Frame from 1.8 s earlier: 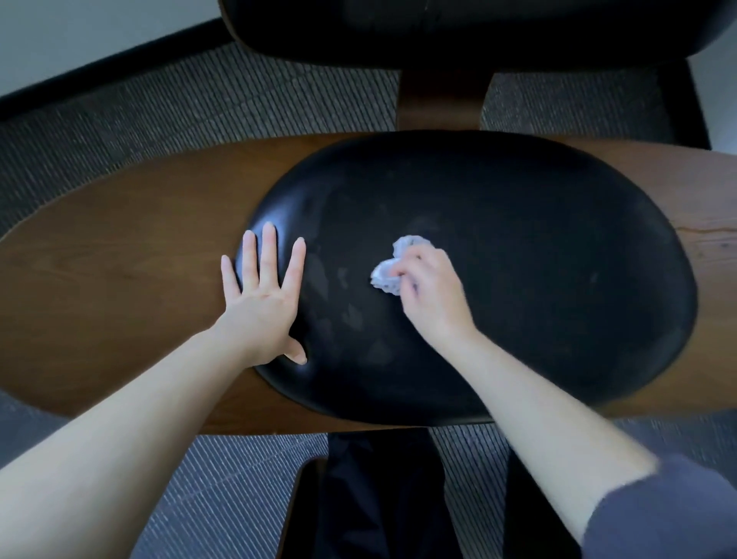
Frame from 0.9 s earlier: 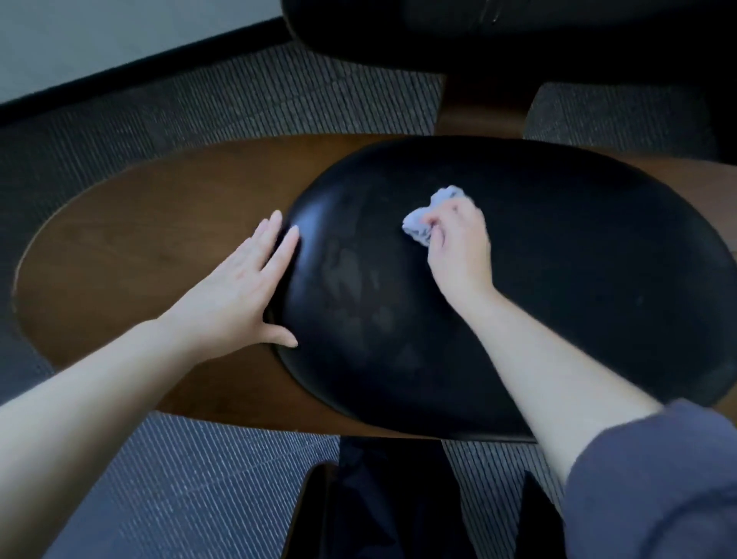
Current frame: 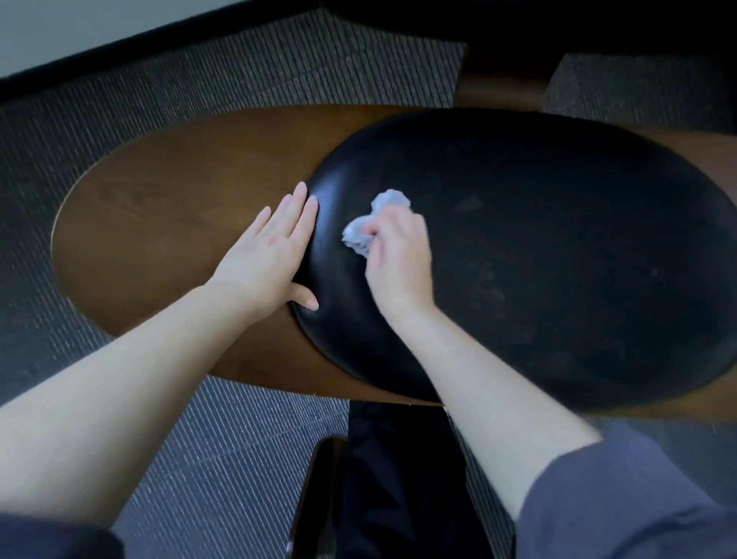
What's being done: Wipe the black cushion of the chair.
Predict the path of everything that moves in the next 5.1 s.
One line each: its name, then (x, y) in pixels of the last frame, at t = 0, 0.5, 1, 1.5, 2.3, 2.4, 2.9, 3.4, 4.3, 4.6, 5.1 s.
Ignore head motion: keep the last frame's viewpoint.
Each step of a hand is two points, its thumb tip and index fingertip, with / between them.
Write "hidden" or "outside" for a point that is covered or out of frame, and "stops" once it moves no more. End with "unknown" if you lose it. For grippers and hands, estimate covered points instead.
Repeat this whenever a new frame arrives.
light grey dotted cleaning cloth: (375, 222) (398, 329) (461, 375) (497, 366) (627, 332) (544, 343) (426, 349) (366, 295) (372, 367) (425, 333) (592, 352)
left hand: (321, 302)/(310, 192) (316, 299)/(304, 205) (310, 303)/(332, 247) (436, 360)/(404, 278) (444, 379)/(403, 316) (435, 381)/(381, 329) (424, 384)/(329, 365) (416, 397)/(334, 380) (412, 411)/(324, 395) (420, 399)/(327, 395) (444, 402)/(428, 348)
right hand: (385, 241)/(368, 252) (407, 345)/(394, 362) (476, 395)/(451, 393) (519, 385)/(511, 392) (648, 344)/(633, 354) (562, 345)/(546, 353) (443, 351)/(436, 361) (384, 297)/(378, 306) (388, 372)/(390, 381) (446, 330)/(436, 349) (624, 366)/(610, 381)

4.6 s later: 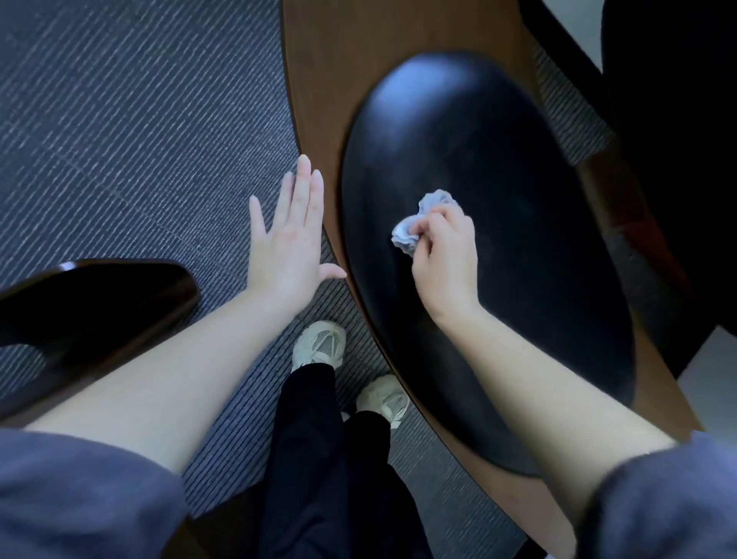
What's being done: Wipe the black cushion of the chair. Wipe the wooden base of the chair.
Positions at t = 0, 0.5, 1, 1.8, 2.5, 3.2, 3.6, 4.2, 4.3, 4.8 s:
light grey dotted cleaning cloth: (423, 222) (488, 372) (526, 463) outside outside (736, 410) (658, 293) (645, 344) (657, 367) (635, 457)
left hand: (345, 274)/(308, 172) (358, 295)/(406, 239) (435, 352)/(471, 318) outside outside (696, 393)/(710, 396) (582, 366)/(585, 287) (580, 367)/(586, 287) (587, 369)/(588, 286) (522, 404)/(518, 320)
right hand: (436, 239)/(415, 242) (497, 401)/(478, 401) (534, 481)/(515, 471) outside outside outside/(729, 403) (671, 313)/(647, 292) (647, 367)/(645, 328) (658, 391)/(661, 349) (630, 487)/(629, 435)

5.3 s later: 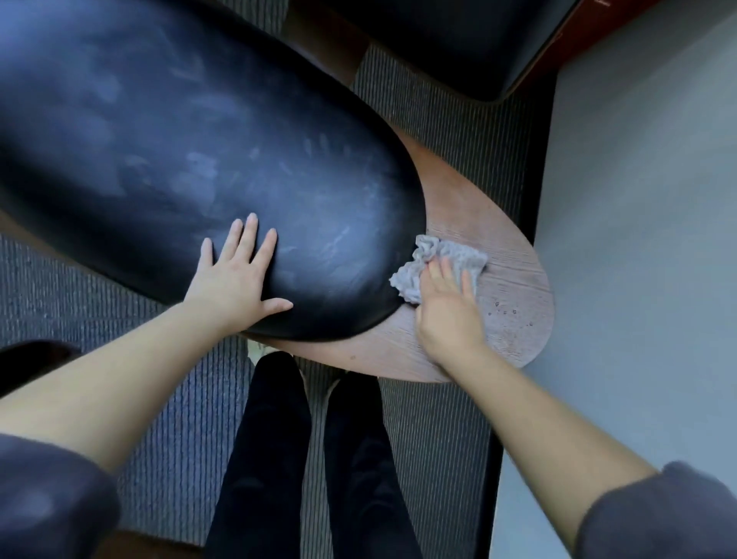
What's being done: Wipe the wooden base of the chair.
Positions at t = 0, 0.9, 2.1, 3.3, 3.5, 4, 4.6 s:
light grey dotted cleaning cloth: (436, 269) (300, 364) (392, 338) (444, 181) (473, 207) (492, 237) (447, 194)
left hand: (295, 298)/(268, 225) (217, 292)/(208, 234) (243, 305)/(226, 244) (411, 243)/(346, 203) stops
right hand: (427, 300)/(428, 257) (306, 391)/(300, 358) (390, 373)/(385, 330) (456, 203)/(437, 171) (483, 229)/(460, 196) (503, 261)/(474, 229) (451, 222)/(437, 188)

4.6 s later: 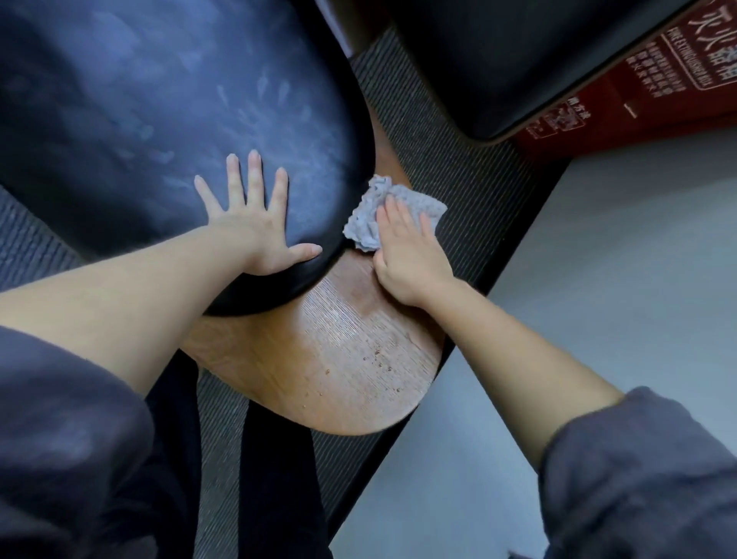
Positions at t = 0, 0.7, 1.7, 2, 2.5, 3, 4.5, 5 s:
light grey dotted cleaning cloth: (391, 214) (397, 217) (355, 321) (207, 340) (237, 357) (396, 364) (404, 251) (325, 341)
left hand: (324, 244)/(278, 168) (323, 244)/(276, 165) (179, 275)/(187, 208) (172, 279)/(183, 212) (184, 290)/(186, 213) (192, 299)/(185, 211) (301, 284)/(270, 202) (237, 276)/(242, 203)
right hand: (381, 244)/(385, 203) (401, 246)/(389, 209) (328, 360)/(360, 306) (179, 388)/(213, 334) (216, 398)/(249, 340) (366, 403)/(400, 360) (403, 285)/(396, 244) (317, 387)/(323, 334)

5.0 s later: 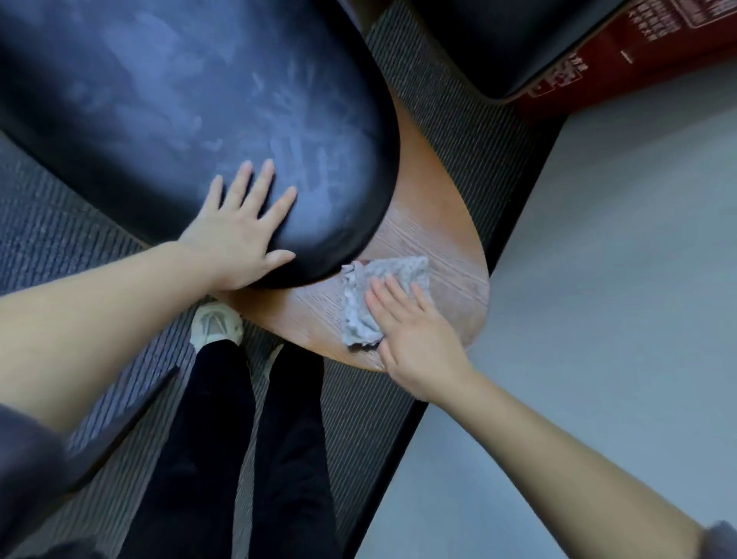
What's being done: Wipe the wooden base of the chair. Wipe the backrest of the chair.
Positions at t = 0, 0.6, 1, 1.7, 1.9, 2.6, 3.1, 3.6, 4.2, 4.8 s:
light grey dotted cleaning cloth: (382, 299) (409, 323) (252, 313) (466, 274) (458, 233) (407, 105) (438, 192) (500, 152) outside outside
left hand: (295, 249)/(290, 182) (248, 251)/(256, 194) (212, 250)/(234, 194) (266, 267)/(278, 205) (309, 252)/(322, 194) (376, 163)/(361, 104) (359, 205)/(355, 148) (456, 101)/(430, 81) outside unknown
right hand: (385, 338)/(377, 295) (392, 365)/(408, 321) (233, 357)/(254, 315) (441, 302)/(467, 263) (439, 258)/(457, 219) (416, 123)/(396, 89) (445, 218)/(418, 175) (532, 169)/(508, 135) outside outside

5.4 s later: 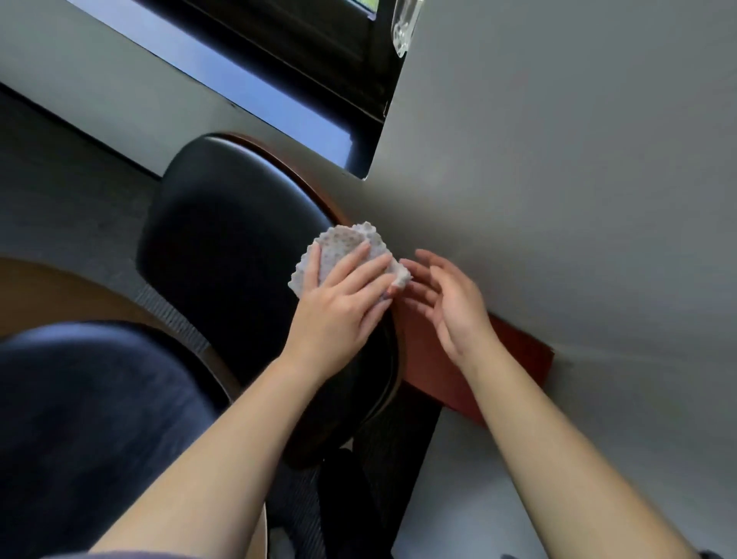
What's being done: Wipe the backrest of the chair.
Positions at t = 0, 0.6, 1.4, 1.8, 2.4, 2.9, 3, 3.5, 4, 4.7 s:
light grey dotted cleaning cloth: (347, 264) (260, 154) (325, 214) (387, 331) (362, 321) (289, 225) (283, 212) (260, 190) (237, 179) (208, 137)
left hand: (385, 294)/(390, 278) (296, 157)/(301, 161) (362, 238)/(368, 233) (410, 370)/(414, 355) (377, 351)/(388, 310) (310, 238)/(296, 196) (301, 219)/(285, 179) (265, 181)/(260, 157) (263, 190)/(252, 167) (200, 124)/(202, 126)
right hand: (432, 268)/(415, 255) (354, 236)/(343, 228) (420, 251)/(399, 247) (429, 247)/(407, 247) (375, 218)/(358, 229) (334, 198)/(313, 208) (329, 193)/(314, 213) (328, 196)/(345, 229) stops

